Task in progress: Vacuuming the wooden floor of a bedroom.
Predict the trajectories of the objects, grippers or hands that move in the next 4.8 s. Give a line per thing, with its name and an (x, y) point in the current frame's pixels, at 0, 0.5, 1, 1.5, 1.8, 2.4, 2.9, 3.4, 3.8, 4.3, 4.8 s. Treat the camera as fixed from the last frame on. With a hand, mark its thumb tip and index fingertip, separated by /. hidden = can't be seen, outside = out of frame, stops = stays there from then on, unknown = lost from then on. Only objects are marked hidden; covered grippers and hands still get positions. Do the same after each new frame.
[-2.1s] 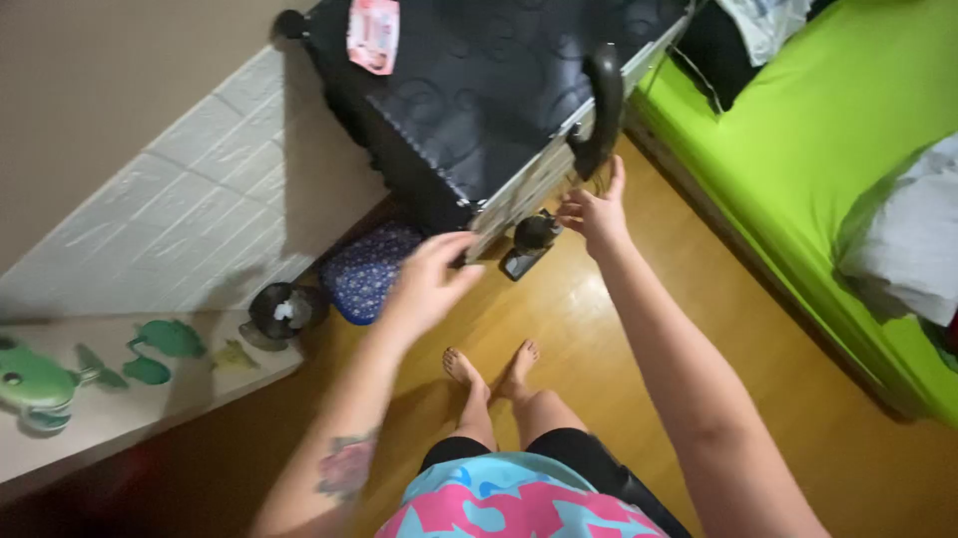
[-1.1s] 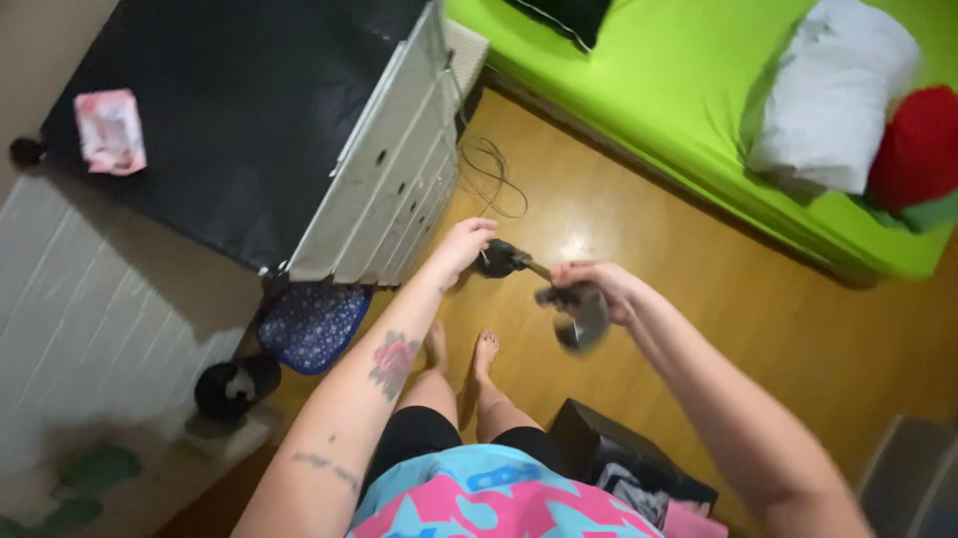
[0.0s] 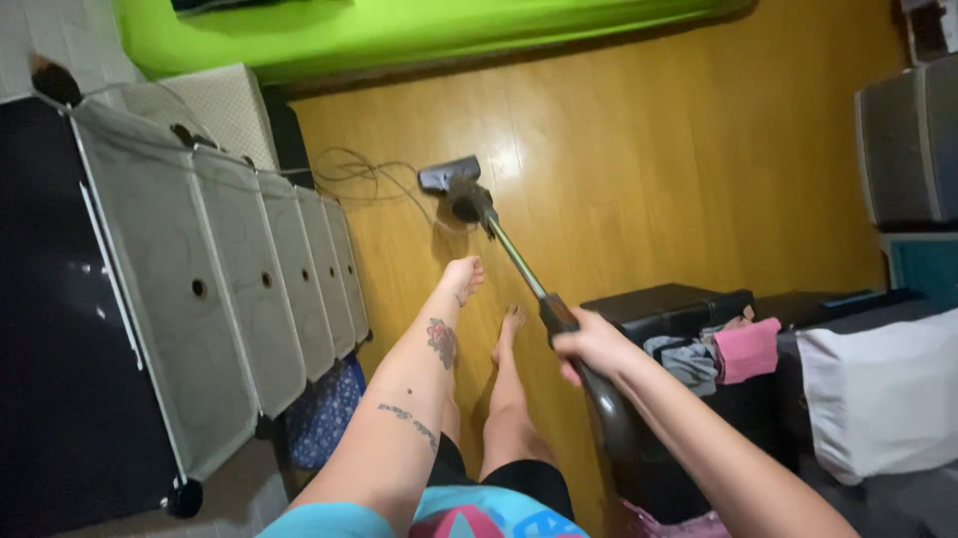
black stick vacuum cleaner: (501, 239) (466, 265) (483, 243) (492, 208) (459, 144) (448, 252) (351, 173) (539, 220) (557, 104) (708, 163) (717, 93)
grey vacuum power cord: (367, 176) (367, 176) (367, 176) (189, 131) (332, 179) (29, 281) (230, 238) (327, 229) (473, 151) outside (665, 101)
left hand: (477, 252)/(482, 260) (437, 210)/(460, 224) (433, 183)/(451, 203) (158, 105)/(146, 92) (294, 133)/(297, 88) outside (213, 225)/(167, 161) (287, 192)/(348, 189) (497, 120)/(508, 108) outside outside/(755, 4)
right hand: (557, 349)/(550, 330) (630, 502)/(614, 428) unknown

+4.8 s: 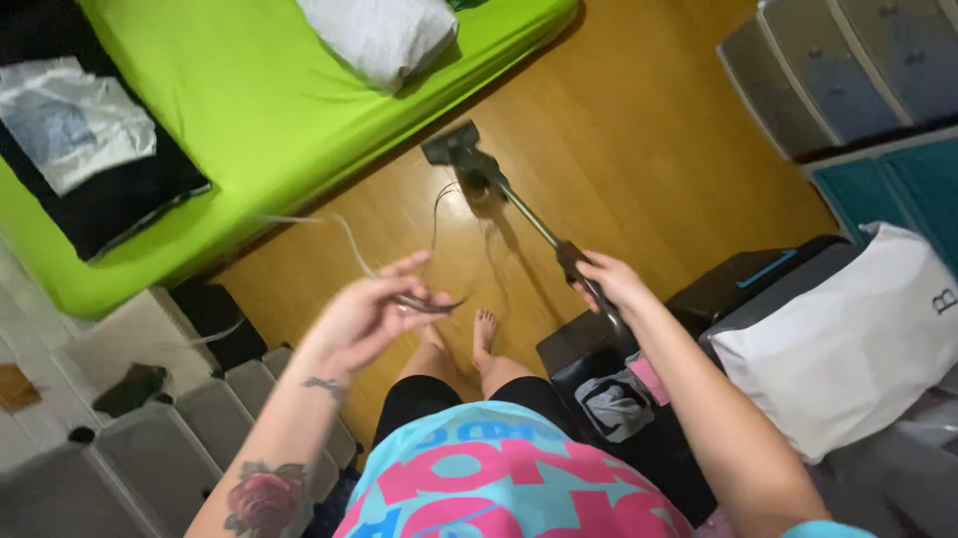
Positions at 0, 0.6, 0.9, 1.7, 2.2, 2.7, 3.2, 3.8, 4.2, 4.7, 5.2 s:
black stick vacuum cleaner: (509, 194) (553, 148) (546, 154) (651, 40) outside outside outside outside (865, 46) outside outside
grey vacuum power cord: (401, 299) (345, 371) (372, 238) outside outside outside outside outside outside outside outside
left hand: (368, 250)/(406, 234) (351, 389)/(337, 400) (397, 237)/(368, 224) outside outside outside outside outside outside outside outside
right hand: (580, 265)/(573, 254) (561, 212)/(559, 210) (550, 232)/(544, 231) (627, 93)/(619, 102) (678, 27)/(669, 38) outside outside (752, 22)/(738, 24) (828, 53)/(816, 49) (941, 134)/(932, 132) outside

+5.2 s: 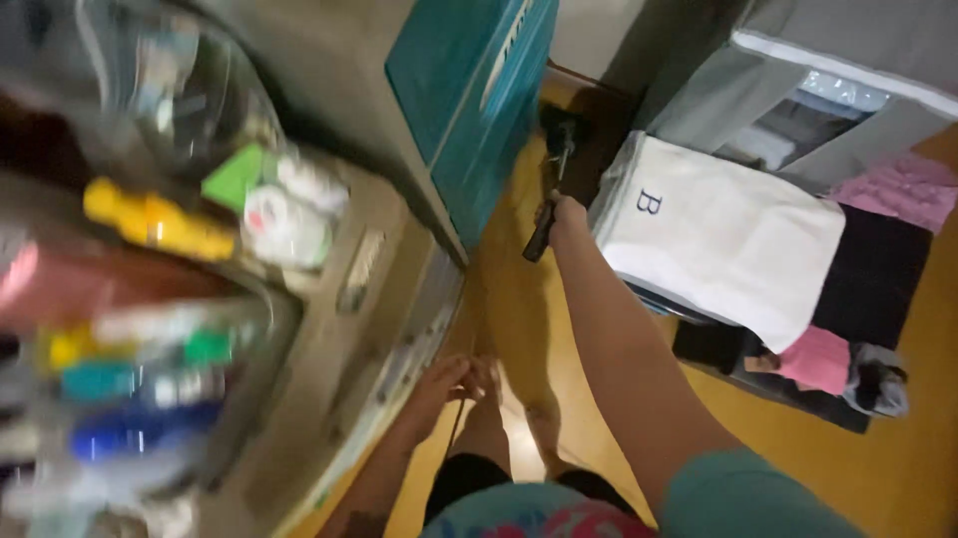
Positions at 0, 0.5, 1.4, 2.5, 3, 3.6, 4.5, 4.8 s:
black stick vacuum cleaner: (560, 167) (568, 197) (553, 319) outside (698, 534) outside outside outside
grey vacuum power cord: (461, 400) (467, 339) (462, 377) (500, 476) (551, 510) outside outside outside
left hand: (462, 369)/(474, 370) (467, 316)/(472, 314) (470, 336)/(475, 319) (507, 486)/(517, 454) (590, 482)/(595, 480) outside outside outside
right hand: (557, 195)/(553, 199) (561, 220)/(556, 224) (536, 374)/(540, 367) outside outside outside outside outside

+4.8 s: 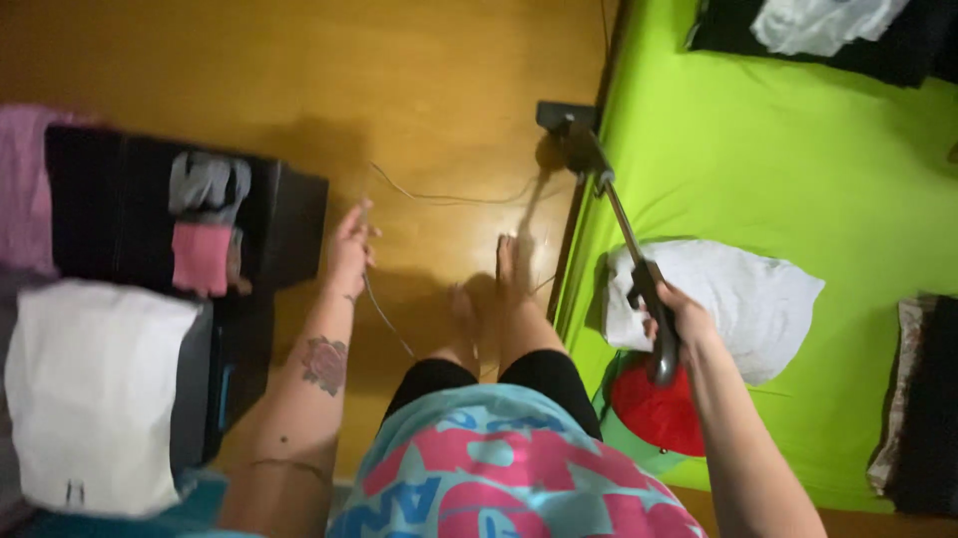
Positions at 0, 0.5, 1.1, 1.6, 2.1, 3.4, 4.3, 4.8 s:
black stick vacuum cleaner: (609, 191) (637, 13) outside (490, 59) (418, 39) (159, 39) outside outside
grey vacuum power cord: (367, 247) (408, 167) (420, 92) (323, 119) (267, 154) (210, 116) (147, 19) outside
left hand: (363, 226)/(365, 202) (405, 177)/(411, 159) (417, 100)/(425, 81) (316, 133)/(327, 115) (258, 173)/(266, 157) (214, 127)/(213, 115) (139, 13)/(130, 1) outside
right hand: (663, 283)/(646, 286) (643, 86)/(631, 97) (598, 57)/(595, 68) (541, 137)/(530, 144) (505, 112)/(499, 129) (250, 55)/(262, 65) outside outside

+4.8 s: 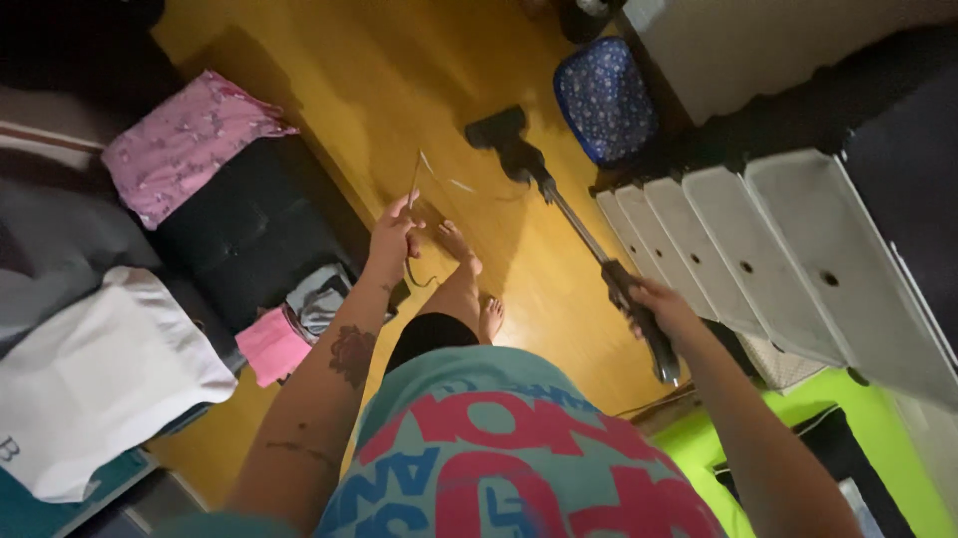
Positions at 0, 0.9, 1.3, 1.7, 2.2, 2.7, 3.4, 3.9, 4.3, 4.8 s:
black stick vacuum cleaner: (558, 203) outside outside outside outside outside outside outside outside outside
grey vacuum power cord: (410, 209) (270, 62) outside outside outside outside outside outside outside outside
left hand: (408, 214)/(416, 190) (266, 71)/(275, 57) outside outside outside outside outside outside outside outside
right hand: (633, 289)/(620, 282) outside outside outside outside outside outside outside outside outside

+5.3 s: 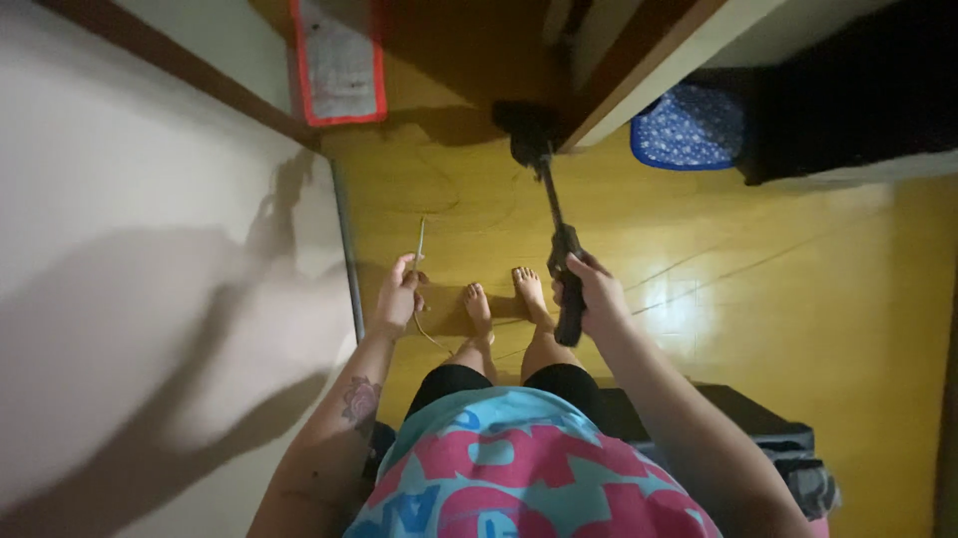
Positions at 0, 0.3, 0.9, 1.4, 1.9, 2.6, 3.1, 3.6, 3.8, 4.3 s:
black stick vacuum cleaner: (546, 179) (552, 171) (674, 322) (799, 275) (885, 318) (807, 273) (810, 226) (932, 255) (945, 219) outside
grey vacuum power cord: (418, 262) (448, 262) (447, 264) (541, 282) (566, 245) (589, 228) (622, 246) (717, 187) (756, 159) outside
left hand: (416, 274)/(419, 257) (441, 278)/(446, 262) (449, 270)/(456, 260) (532, 293)/(540, 283) (559, 255)/(568, 241) (581, 240)/(596, 224) (612, 258)/(624, 240) (712, 195)/(724, 181) (752, 166)/(764, 152) outside
right hand: (573, 256)/(567, 250) (561, 244)/(559, 240) (729, 464)/(719, 429) (823, 368)/(806, 354) (957, 436)/(927, 419) (900, 405)/(880, 386) (886, 343)/(865, 330) outside outside outside

